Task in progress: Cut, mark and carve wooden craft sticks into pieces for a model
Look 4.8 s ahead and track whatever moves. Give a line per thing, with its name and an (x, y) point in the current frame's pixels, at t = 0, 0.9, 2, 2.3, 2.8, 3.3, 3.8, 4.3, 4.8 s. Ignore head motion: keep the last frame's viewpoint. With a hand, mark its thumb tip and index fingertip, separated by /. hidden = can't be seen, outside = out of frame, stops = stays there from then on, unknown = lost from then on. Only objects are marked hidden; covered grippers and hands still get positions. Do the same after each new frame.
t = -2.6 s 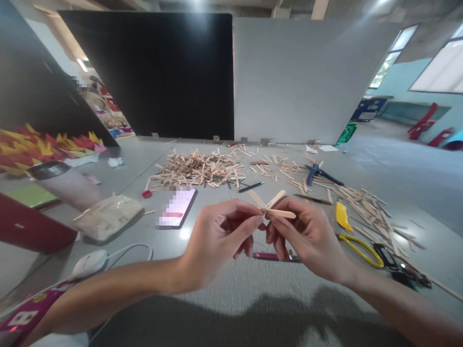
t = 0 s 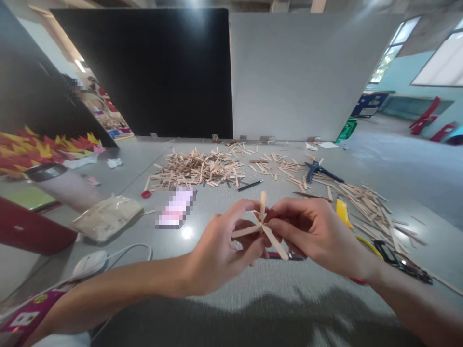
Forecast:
wooden craft-stick propeller assembly: (262, 226) (264, 222) (265, 220) (264, 221) (263, 226) (257, 231) (258, 232) (262, 209) (261, 214)
left hand: (272, 243)/(266, 220) (278, 241)/(281, 217) (277, 240)/(283, 216) (278, 239)/(280, 218) (255, 200)/(269, 218) (263, 205)/(256, 230) (264, 208)/(258, 232) (257, 203)/(264, 194) (264, 215)/(258, 219)
right hand: (259, 228)/(264, 234) (259, 221)/(272, 232) (264, 220)/(269, 231) (262, 226)/(267, 231) (259, 232)/(274, 242) (248, 238)/(263, 241) (251, 235)/(263, 240) (261, 210)/(267, 225) (259, 221)/(262, 235)

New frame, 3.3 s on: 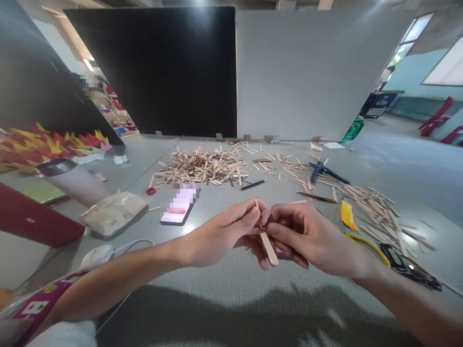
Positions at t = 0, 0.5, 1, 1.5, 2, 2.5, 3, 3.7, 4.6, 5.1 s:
wooden craft-stick propeller assembly: (262, 229) (264, 231) (268, 208) (266, 213) (265, 209) (265, 210) (265, 209) (266, 207) (272, 212) (267, 215)
left hand: (268, 203)/(261, 228) (270, 207)/(263, 230) (263, 201)/(269, 192) (269, 213)/(262, 218) (270, 210)/(262, 199) (280, 217)/(264, 208) (279, 215)/(264, 207) (272, 210)/(256, 206) (256, 219)/(263, 223) (252, 220)/(261, 225)
right hand: (254, 236)/(267, 240) (256, 233)/(267, 239) (266, 208)/(272, 224) (264, 220)/(266, 234) (281, 220)/(270, 216) (278, 218)/(269, 224) (278, 217)/(263, 218) (270, 210)/(269, 221) (268, 217)/(270, 235) (264, 216)/(267, 240)

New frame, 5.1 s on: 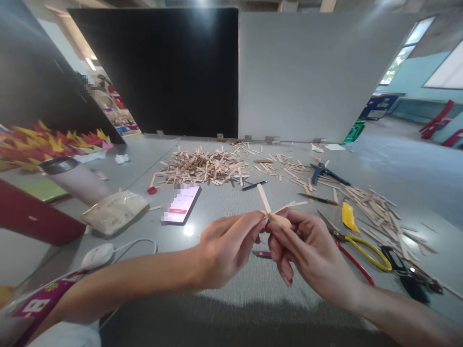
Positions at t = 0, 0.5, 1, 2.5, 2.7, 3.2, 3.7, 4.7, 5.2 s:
wooden craft-stick propeller assembly: (270, 216) (270, 218) (275, 211) (278, 246) (276, 239) (274, 229) (276, 233) (268, 235) (270, 241)
left hand: (256, 221)/(264, 226) (255, 230)/(271, 227) (281, 217)/(274, 228) (286, 253)/(275, 236) (288, 247)/(276, 234) (286, 243)/(296, 199) (284, 248)/(300, 195) (268, 208)/(273, 230) (271, 219)/(273, 237)
right hand: (267, 217)/(270, 241) (261, 233)/(273, 248) (267, 221)/(275, 231) (284, 242)/(288, 267) (278, 233)/(288, 255) (276, 224)/(278, 241) (274, 231)/(282, 250) (267, 238)/(276, 247) (266, 246)/(275, 246)

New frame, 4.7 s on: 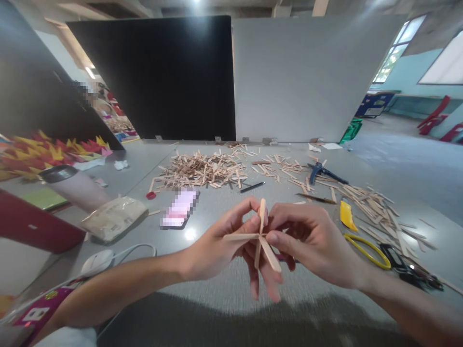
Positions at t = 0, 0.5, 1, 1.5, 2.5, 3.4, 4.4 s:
wooden craft-stick propeller assembly: (260, 236) (261, 242) (261, 230) (260, 221) (262, 204) (259, 201) (264, 198)
left hand: (261, 210)/(265, 231) (262, 221)/(265, 239) (259, 208)/(273, 221) (270, 213)/(277, 236) (268, 211)/(253, 201) (259, 210)/(251, 198) (246, 198)/(248, 191)
right hand: (259, 240)/(269, 248) (256, 247)/(268, 247) (256, 234)/(269, 237) (259, 218)/(263, 236) (278, 215)/(266, 214) (277, 209)/(271, 206) (277, 207)/(274, 213)

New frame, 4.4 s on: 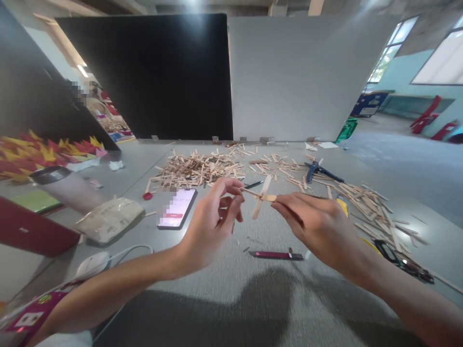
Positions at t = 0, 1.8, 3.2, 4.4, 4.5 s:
wooden craft-stick propeller assembly: (261, 197) (250, 206) (250, 206) (245, 210) (242, 200)
maroon pen-style craft knife: (276, 255) (276, 255) (276, 255) (256, 206) (252, 198)
thin wooden stick: hidden hidden hidden (246, 275) (239, 260)
left hand: (244, 197)/(245, 191) (234, 166)/(256, 173) (258, 232)/(262, 234) (247, 206)/(246, 208) (244, 198)/(242, 201)
right hand: (275, 206)/(271, 212) (283, 183)/(279, 166) unknown

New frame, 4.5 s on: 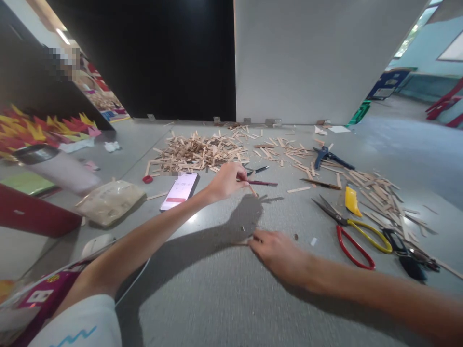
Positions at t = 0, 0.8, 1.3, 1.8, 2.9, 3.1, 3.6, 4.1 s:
wooden craft-stick propeller assembly: (249, 186) (236, 166) (232, 173) (233, 176) (229, 165) stops
maroon pen-style craft knife: (259, 183) (246, 160) (244, 171) (247, 173) (237, 161) (232, 154) (234, 157) (235, 158)
thin wooden stick: (243, 244) (239, 218) (270, 181) (284, 170) (250, 195) (243, 200) (263, 225) (257, 232)
left hand: (249, 184)/(248, 186) (235, 164)/(232, 166) (232, 172)/(229, 173) (231, 173)/(229, 175) (223, 164)/(224, 166) (219, 160)/(220, 161) (221, 161)/(223, 162) (224, 163)/(224, 164)
right hand: (261, 246)/(252, 255) (242, 221)/(241, 219) (272, 187)/(270, 189) (277, 173)/(279, 166) (249, 179)/(251, 173) (256, 207)/(255, 212) (273, 223)/(270, 230) (269, 239)/(267, 248)

